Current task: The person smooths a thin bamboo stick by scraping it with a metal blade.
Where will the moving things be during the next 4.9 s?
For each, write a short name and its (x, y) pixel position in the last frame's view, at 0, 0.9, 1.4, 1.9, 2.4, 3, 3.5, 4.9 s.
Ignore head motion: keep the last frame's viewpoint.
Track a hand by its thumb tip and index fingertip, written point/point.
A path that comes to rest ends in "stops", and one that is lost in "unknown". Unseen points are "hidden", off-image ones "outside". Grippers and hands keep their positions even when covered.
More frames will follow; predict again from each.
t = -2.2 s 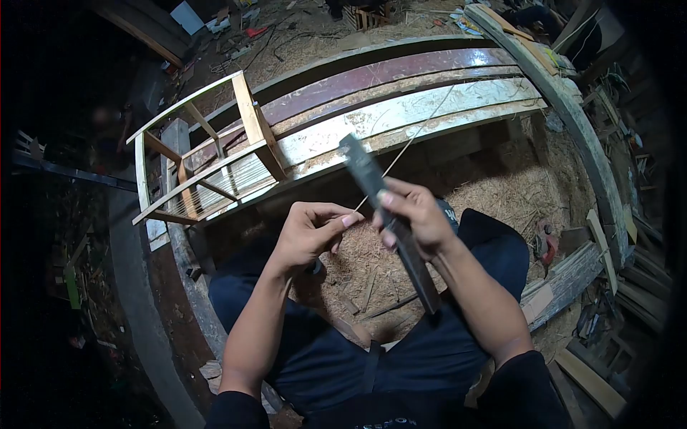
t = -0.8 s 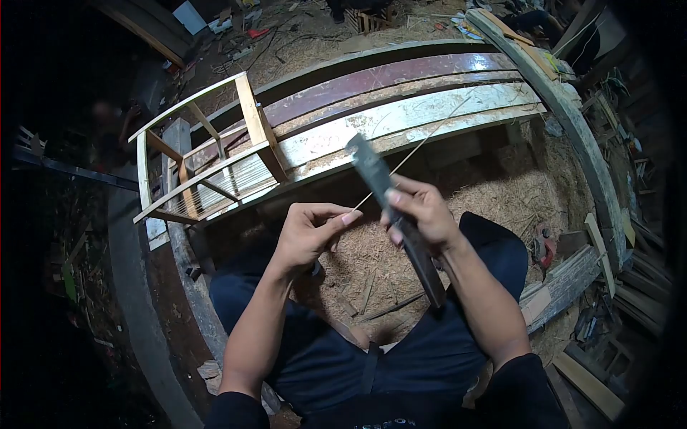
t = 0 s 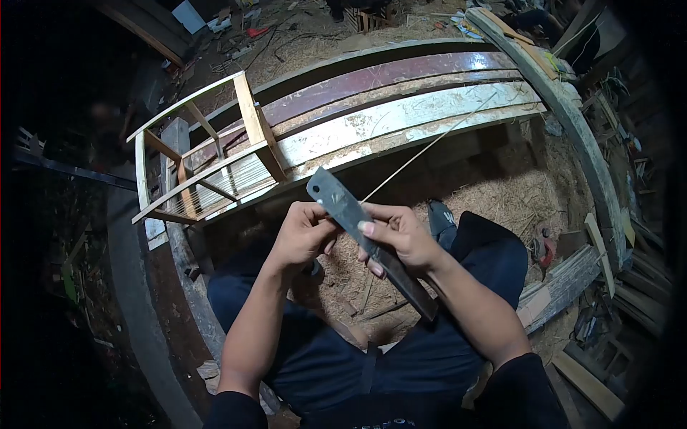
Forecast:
thin bamboo stick: (416, 157) (400, 172) (395, 172) (376, 185) (371, 190) (372, 195) (386, 183) (376, 195)
flat metal blade with a hole: (372, 241) (433, 197) (425, 200) (417, 211) (429, 202) (380, 232) (415, 206) (401, 218)
left hand: (346, 218)/(354, 223) (332, 218)/(340, 229) (325, 218)/(327, 225) (336, 215)/(340, 221) (326, 221)/(329, 224) (356, 212)/(363, 214) (353, 215)/(358, 221) (353, 216)/(361, 227)
right hand: (364, 228)/(344, 213) (430, 166)/(413, 156) (422, 172)/(406, 160) (406, 179)/(392, 170) (423, 167)/(408, 159) (372, 217)/(354, 205) (406, 176)/(392, 168) (394, 192)/(376, 184)

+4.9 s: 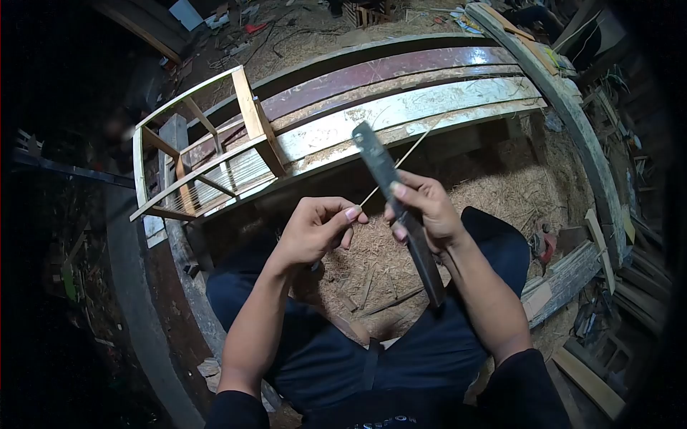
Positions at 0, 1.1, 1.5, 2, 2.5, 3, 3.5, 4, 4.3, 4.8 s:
thin bamboo stick: (378, 189) (375, 191) (341, 198) (326, 204) (298, 149) (293, 87) (296, 78) (286, 93) stops
flat metal blade with a hole: (404, 212) (428, 200) (480, 173) (410, 194) (378, 163) (385, 145) (366, 154) (362, 149) (363, 144) (366, 151)
left hand: (355, 210)/(363, 222) (327, 231)/(331, 242) (317, 228)/(324, 239) (331, 200)/(336, 195) (304, 144)/(321, 136) (310, 85)/(314, 93) (318, 82)/(318, 75) (328, 98)/(328, 94) stops
right hand: (397, 185)/(378, 177) (424, 172)/(407, 167) (492, 130)/(482, 131) (390, 158)/(392, 156) (354, 137)/(351, 129) (377, 111)/(381, 122) (361, 138)/(364, 139) (351, 138)/(352, 120) (356, 143)/(355, 127) (363, 146)/(363, 134)

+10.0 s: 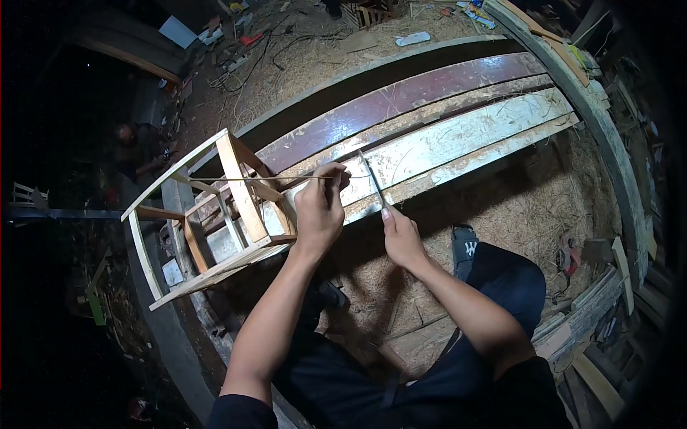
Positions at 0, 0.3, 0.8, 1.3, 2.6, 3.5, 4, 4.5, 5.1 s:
flat metal blade with a hole: (388, 211) (386, 212) (381, 215) (386, 212) (382, 225) (385, 213) (387, 212) (388, 212) (383, 224)

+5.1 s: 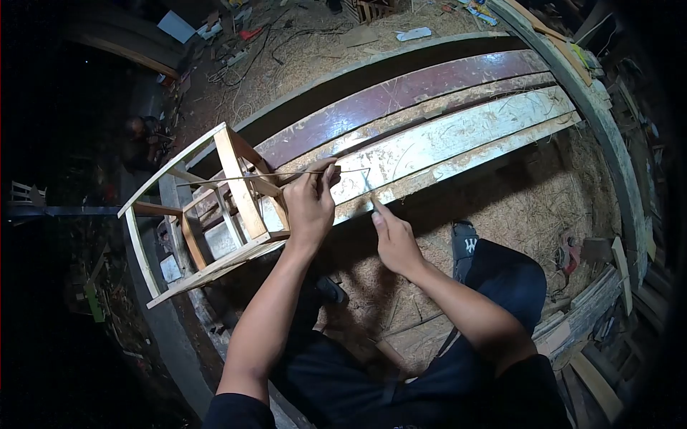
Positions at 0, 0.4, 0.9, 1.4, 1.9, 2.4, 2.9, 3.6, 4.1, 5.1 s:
thin bamboo stick: (275, 174) (276, 174) (276, 174) (276, 180) (276, 180) (278, 170) (280, 174) (280, 180) (282, 172) (316, 261)
flat metal blade with a hole: (384, 220) (385, 216) (386, 216) (387, 212) (389, 210) (388, 211) (388, 215) (391, 213) (390, 211) (498, 223)
left hand: (330, 170)/(333, 163) (332, 169)/(336, 161) (336, 170)/(339, 164) (337, 170)/(341, 160) (338, 172)/(342, 160) (334, 171)/(339, 161) (337, 173)/(346, 166) (341, 172)/(345, 164) (338, 168)/(340, 163) (263, 272)/(280, 255)
right hand: (379, 215)/(378, 203) (383, 214)/(382, 203) (383, 215)/(384, 203) (384, 214)/(385, 205) (385, 212)/(386, 201) (384, 209)/(384, 202) (383, 215)/(384, 201) (386, 214)/(390, 198) (385, 210)/(388, 203) (485, 198)/(480, 203)

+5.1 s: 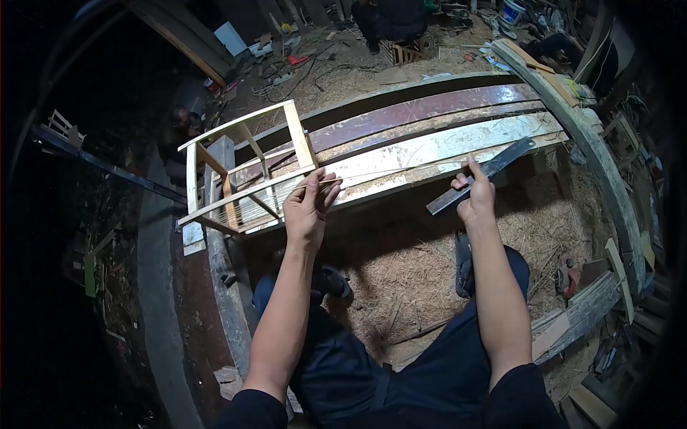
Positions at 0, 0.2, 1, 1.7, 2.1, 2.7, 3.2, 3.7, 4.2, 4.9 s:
thin bamboo stick: (349, 177) (371, 193) (388, 241) (368, 247) (363, 252) (379, 243) (387, 247) (387, 249) (378, 245) (380, 252)
flat metal blade with a hole: (480, 176) (469, 179) (459, 187) (386, 247) (376, 268) (387, 265) (404, 249) (411, 249) (388, 262) (404, 247)
left hand: (311, 176)/(324, 172) (327, 194)/(340, 190) (368, 267)/(379, 256) (359, 252)/(369, 236) (354, 255)/(367, 236) (366, 253)/(383, 236) (375, 263)/(391, 242) (379, 262)/(394, 252) (366, 255)/(378, 233) (374, 264)/(382, 239)
right hand: (468, 155)/(466, 162) (455, 161)/(453, 166) (435, 185)/(437, 188) (387, 254)/(380, 224) (380, 275)/(372, 247) (387, 268)/(377, 241) (398, 255)/(393, 224) (402, 255)/(399, 221) (389, 269)/(378, 242) (401, 252)/(393, 222)

